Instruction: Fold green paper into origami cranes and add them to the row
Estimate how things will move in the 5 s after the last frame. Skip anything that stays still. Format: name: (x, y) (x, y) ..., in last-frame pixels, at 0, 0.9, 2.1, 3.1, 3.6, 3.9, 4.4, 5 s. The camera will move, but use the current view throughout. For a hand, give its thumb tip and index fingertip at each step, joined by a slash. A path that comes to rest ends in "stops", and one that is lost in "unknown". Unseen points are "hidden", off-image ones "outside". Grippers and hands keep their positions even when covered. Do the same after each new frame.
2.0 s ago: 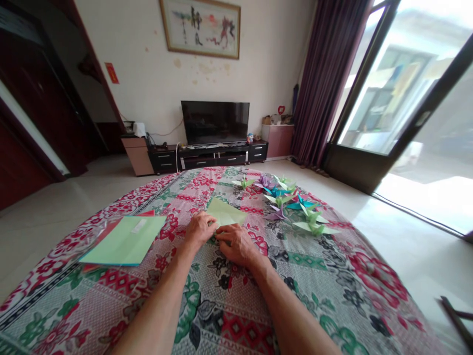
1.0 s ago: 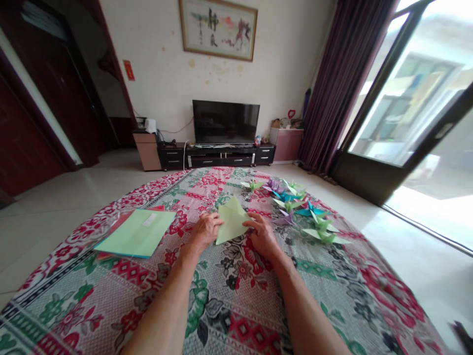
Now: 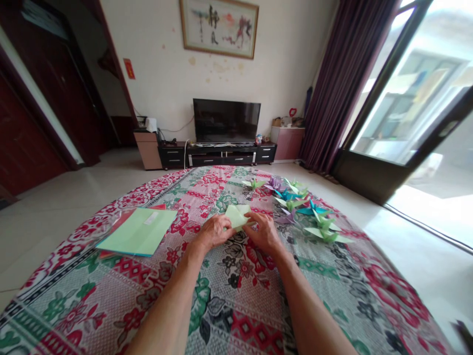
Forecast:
left hand: (234, 230)/(232, 235) (230, 231)/(237, 228) (231, 233)/(239, 227) (216, 234)/(224, 227) (221, 238)/(224, 231) (213, 240)/(224, 232) (210, 240)/(222, 234) (203, 242)/(212, 239)

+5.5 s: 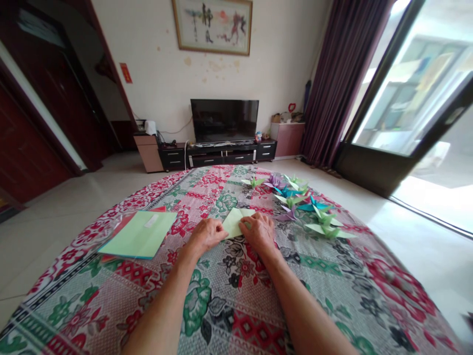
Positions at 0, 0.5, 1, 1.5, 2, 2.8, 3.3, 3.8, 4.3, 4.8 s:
left hand: (227, 233)/(223, 236) (219, 237)/(221, 234) (218, 235)/(219, 237) (221, 239)/(218, 235) (216, 242)/(219, 235) (215, 240)/(220, 234) (233, 232)/(232, 232) stops
right hand: (243, 223)/(242, 221) (243, 223)/(242, 221) (243, 223)/(242, 221) (242, 223)/(242, 221) (242, 223)/(242, 221) (243, 223)/(242, 221) (243, 223)/(242, 221) (243, 230)/(244, 221) (257, 222)/(251, 217) (240, 225)/(245, 214)

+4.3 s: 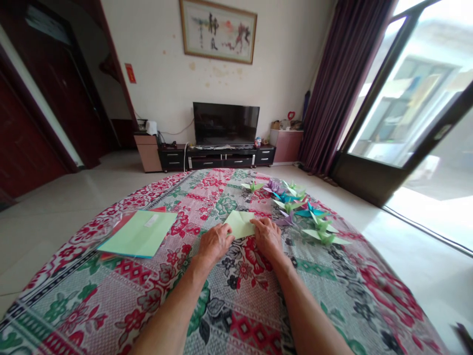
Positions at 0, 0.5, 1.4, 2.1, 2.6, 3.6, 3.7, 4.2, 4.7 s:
light green origami paper sheet: (239, 224) (236, 222) (232, 225) (226, 231) (229, 234) (228, 229) stops
left hand: (232, 235)/(230, 233) (231, 236)/(230, 233) (210, 243)/(213, 235) (224, 231)/(223, 212) (212, 233)/(219, 230) (222, 242)/(223, 224) (223, 244)/(221, 221) (224, 249)/(220, 221) (213, 225)/(221, 223)
right hand: (256, 225)/(250, 220) (239, 228)/(243, 217) (238, 230)/(246, 221) (242, 233)/(233, 234) (249, 228)/(239, 229) (243, 238)/(236, 238) (242, 240)/(237, 231) (239, 245)/(235, 241) (243, 248)/(238, 249)

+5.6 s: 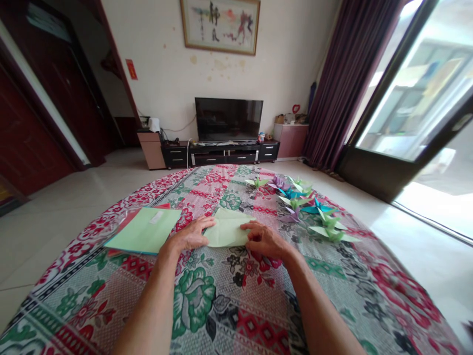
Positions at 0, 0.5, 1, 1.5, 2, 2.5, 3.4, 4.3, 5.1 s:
left hand: (202, 240)/(218, 224) (206, 232)/(215, 216) (208, 222)/(217, 213) (207, 215)/(211, 205) (209, 219)/(215, 209) (227, 240)/(220, 246) (218, 240)/(216, 244) (220, 247)/(221, 245) (220, 237)/(219, 219)
right hand: (249, 245)/(249, 249) (254, 240)/(245, 242) (256, 236)/(246, 239) (252, 232)/(245, 227) (249, 239)/(240, 238) (243, 231)/(242, 236) (246, 225)/(242, 224) (253, 235)/(249, 220) (252, 239)/(253, 216)

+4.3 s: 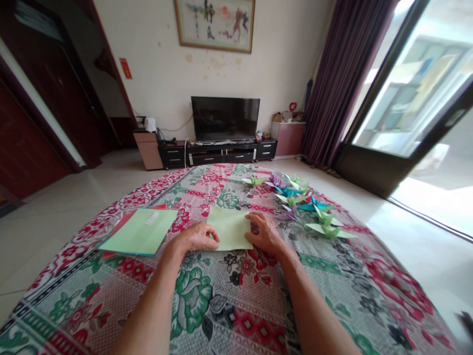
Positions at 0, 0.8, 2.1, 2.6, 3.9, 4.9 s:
light green origami paper sheet: (229, 229) (229, 230) (225, 229) (223, 219) (226, 226) (241, 211)
left hand: (216, 247)/(218, 244) (217, 237)/(216, 218) (206, 219)/(213, 212) (203, 212)/(204, 204) (209, 213)/(212, 208) (225, 216)/(224, 203)
right hand: (250, 234)/(246, 219) (249, 238)/(250, 214) (247, 230)/(249, 215) (247, 228)/(249, 205) (246, 221)/(244, 208) (256, 216)/(258, 209)

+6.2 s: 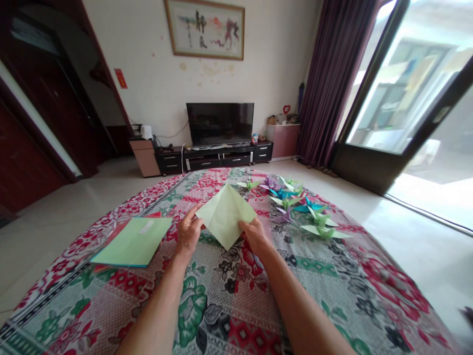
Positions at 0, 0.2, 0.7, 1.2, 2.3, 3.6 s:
light green origami paper sheet: (226, 216) (229, 216) (228, 215) (236, 212) (227, 215) (225, 223)
left hand: (204, 217)/(203, 204) (198, 216)/(195, 200) (196, 210)/(197, 201) (232, 234)/(230, 213) (205, 218)/(204, 207) (204, 226)/(209, 216)
right hand: (239, 223)/(239, 210) (241, 223)/(239, 211) (239, 222)/(239, 213) (242, 222)/(241, 212) (238, 227)/(233, 215) (244, 224)/(248, 207)

